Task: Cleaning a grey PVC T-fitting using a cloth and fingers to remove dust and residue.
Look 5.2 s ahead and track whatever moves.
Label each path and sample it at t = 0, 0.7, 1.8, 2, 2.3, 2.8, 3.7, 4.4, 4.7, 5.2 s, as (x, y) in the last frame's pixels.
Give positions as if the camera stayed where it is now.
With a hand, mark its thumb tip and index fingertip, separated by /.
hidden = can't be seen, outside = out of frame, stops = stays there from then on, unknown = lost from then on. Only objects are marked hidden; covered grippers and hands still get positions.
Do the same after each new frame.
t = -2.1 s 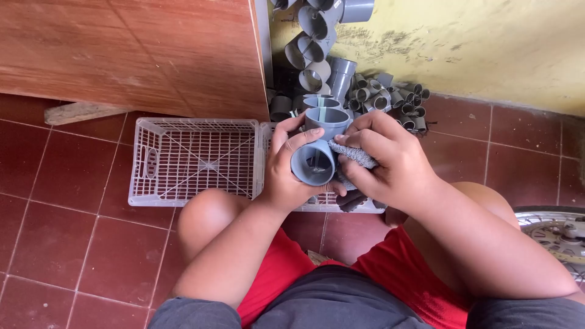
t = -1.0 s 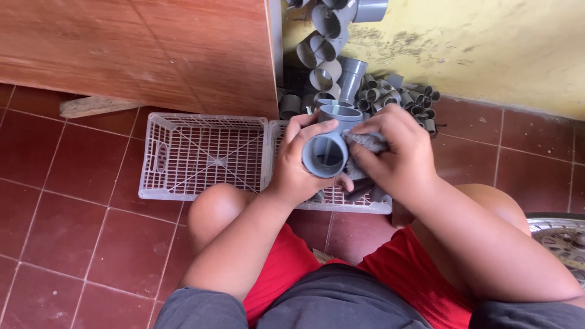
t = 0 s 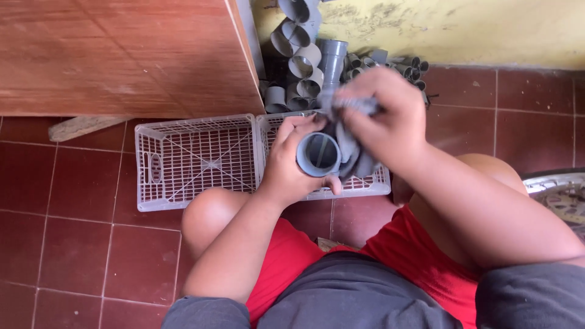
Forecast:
tied bunch of grey PVC T-fittings: (321, 149) (302, 129) (289, 123) (292, 126) (302, 130) (300, 144) (280, 119) (296, 127) (280, 116) (281, 125)
blue-grey cloth: (354, 133) (387, 107) (349, 121) (371, 114) (389, 94) (326, 123) (320, 139) (334, 117) (322, 167) (302, 147)
left hand: (342, 195)/(320, 122) (291, 155)/(283, 107) (296, 150)/(272, 103) (300, 153)/(272, 107) (295, 156)/(276, 105) (283, 172)/(279, 105) (263, 117)/(255, 111) (269, 126)/(276, 109) (239, 111)/(245, 89) (252, 111)/(267, 111)
right hand: (341, 103)/(342, 94) (324, 143)/(317, 138) (314, 148)/(307, 145) (325, 138)/(317, 137) (426, 37)/(443, 29) (322, 137)/(325, 100) (310, 135)/(320, 138) (333, 116)/(340, 105) (314, 155)/(322, 146) (309, 164)/(308, 154)

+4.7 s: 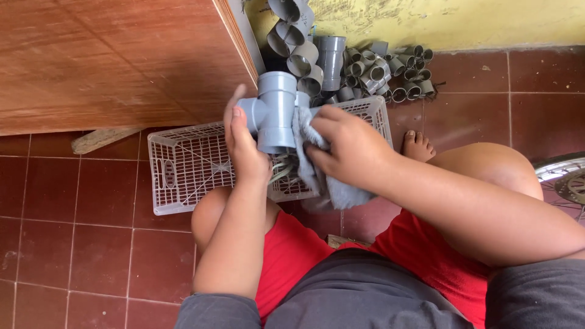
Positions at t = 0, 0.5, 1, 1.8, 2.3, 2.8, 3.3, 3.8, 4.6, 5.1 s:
tied bunch of grey PVC T-fittings: (276, 113) (280, 123) (287, 129) (293, 146) (288, 156) (288, 163) (285, 169) hidden hidden hidden
blue-grey cloth: (320, 160) (296, 141) (380, 54) (412, 137) (384, 182) (333, 167) (334, 198) (293, 198) (291, 118) (282, 126)
left hand: (235, 111)/(240, 89) (251, 111)/(266, 110) (238, 110)/(252, 118) (249, 135)/(264, 130) (232, 147)/(248, 143) (244, 151)/(261, 148) (237, 158)/(253, 153) (233, 164)/(272, 150) (251, 130)/(275, 142) (258, 133)/(282, 135)
right hand: (311, 149)/(318, 139) (304, 157)/(303, 148) (398, 23)/outside (335, 156)/(333, 157) (391, 141)/(371, 129) (336, 207)/(324, 208) (353, 226)/(329, 241) (327, 228)/(291, 219) (310, 173)/(287, 167) (317, 163)/(282, 157)

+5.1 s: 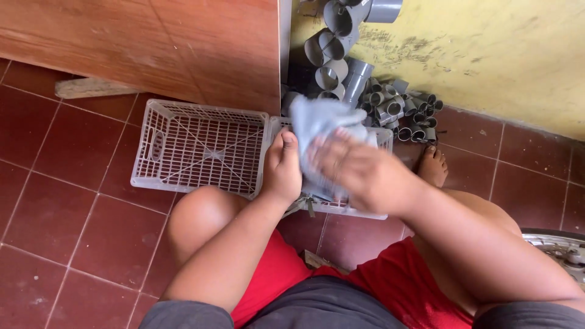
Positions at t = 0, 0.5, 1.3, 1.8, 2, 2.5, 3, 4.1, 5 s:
tied bunch of grey PVC T-fittings: hidden hidden (331, 183) (331, 155) (339, 160) (361, 179) (358, 163) (339, 136) (335, 161)
blue-grey cloth: (322, 133) (321, 140) (357, 166) (369, 163) (381, 167) (393, 184) (443, 117) (379, 159) (367, 129)
left hand: (283, 132)/(302, 141) (280, 132)/(302, 149) (332, 158)/(322, 145) (342, 161)/(320, 130) (372, 189)/(327, 139) (361, 190)/(353, 155) (356, 181)/(365, 179) (353, 170)/(302, 100) (339, 208)/(317, 116)
right hand: (347, 178)/(312, 164) (339, 212)/(316, 179) (346, 186)/(333, 140) (353, 168)/(362, 130) (369, 161)/(364, 133) (407, 150)/(365, 146) (459, 112)/(462, 81) (373, 160)/(367, 138) (388, 176)/(378, 136)

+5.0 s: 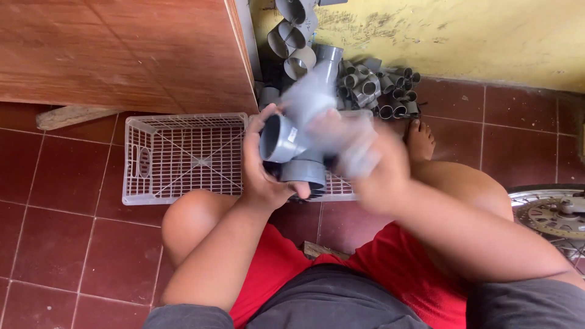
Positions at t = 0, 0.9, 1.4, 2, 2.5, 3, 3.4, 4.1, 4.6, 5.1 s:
tied bunch of grey PVC T-fittings: (292, 151) (273, 151) (303, 159) (318, 167) (324, 164) (324, 167) (322, 169) (319, 172) (305, 169) (309, 170)
blue-grey cloth: (322, 114) (319, 150) (378, 122) (379, 150) (372, 167) (364, 175) (372, 172) (366, 163) (363, 152) (368, 167)
left hand: (301, 196)/(270, 109) (298, 220)/(253, 98) (305, 224)/(261, 105) (331, 223)/(305, 131) (335, 222)/(310, 140) (338, 223)/(317, 141) (334, 225)/(308, 139) (336, 227)/(301, 138) (315, 229)/(268, 130) (323, 228)/(273, 131)
right hand: (348, 157)/(335, 120) (350, 221)/(319, 202) (382, 108)/(392, 83) (348, 158)/(391, 138) (342, 162)/(344, 149) (343, 174)/(346, 157) (344, 167)/(347, 158) (336, 159)/(342, 151) (348, 184)/(357, 182) (336, 159)/(346, 151)

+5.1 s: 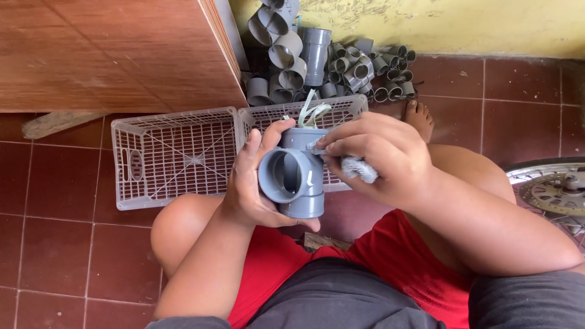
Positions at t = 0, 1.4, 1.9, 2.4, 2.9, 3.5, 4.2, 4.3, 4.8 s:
tied bunch of grey PVC T-fittings: (296, 173) (289, 151) (288, 152) (288, 153) (283, 156) (273, 152) (310, 148) (306, 143) (316, 151)
blue-grey cloth: (357, 168) (340, 177) (327, 169) (328, 167) (323, 164) (318, 164) (349, 126) (334, 143) (336, 168)
left hand: (316, 231)/(252, 135) (330, 194)/(243, 104) (331, 196)/(245, 105) (330, 198)/(243, 105) (324, 198)/(228, 107) (311, 200)/(213, 110) (344, 187)/(271, 108) (345, 172)/(265, 102) (340, 160)/(275, 103)
right hand: (323, 161)/(333, 152) (317, 175)/(319, 159) (317, 194)/(313, 172) (319, 178)/(310, 172) (312, 177)/(306, 172) (312, 190)/(301, 170) (340, 93)/(354, 87) (309, 118)/(327, 110) (322, 127)/(329, 120)

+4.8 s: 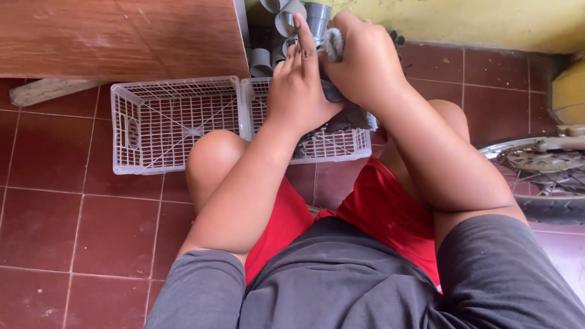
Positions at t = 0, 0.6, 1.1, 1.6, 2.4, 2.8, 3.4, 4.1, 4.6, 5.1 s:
tied bunch of grey PVC T-fittings: (327, 80) (323, 101) (331, 83) (331, 90) (330, 78) (341, 80) (330, 95) (319, 120) (325, 134) (324, 118)
blue-grey cloth: (346, 96) (392, 80) (375, 21) (326, 51) (345, 68) (363, 78) (352, 107) (351, 86) (368, 92) (383, 97)
left hand: (346, 98)/(297, 21) (341, 139)/(300, 26) (345, 125)/(299, 25) (343, 104)/(304, 51) (343, 108)/(306, 34) (353, 105)/(325, 74) (339, 115)/(315, 81) (334, 130)/(310, 104) (331, 150)/(317, 117) (326, 137)/(309, 109)
right hand: (333, 56)/(341, 46) (379, 31)/(403, 0) (381, 18)/(400, 12) (350, 79)/(336, 69) (358, 90)/(354, 79) (361, 83)/(361, 67) (363, 106)/(358, 99) (370, 101)/(352, 96) (353, 138)/(346, 140) (412, 88)/(378, 84)

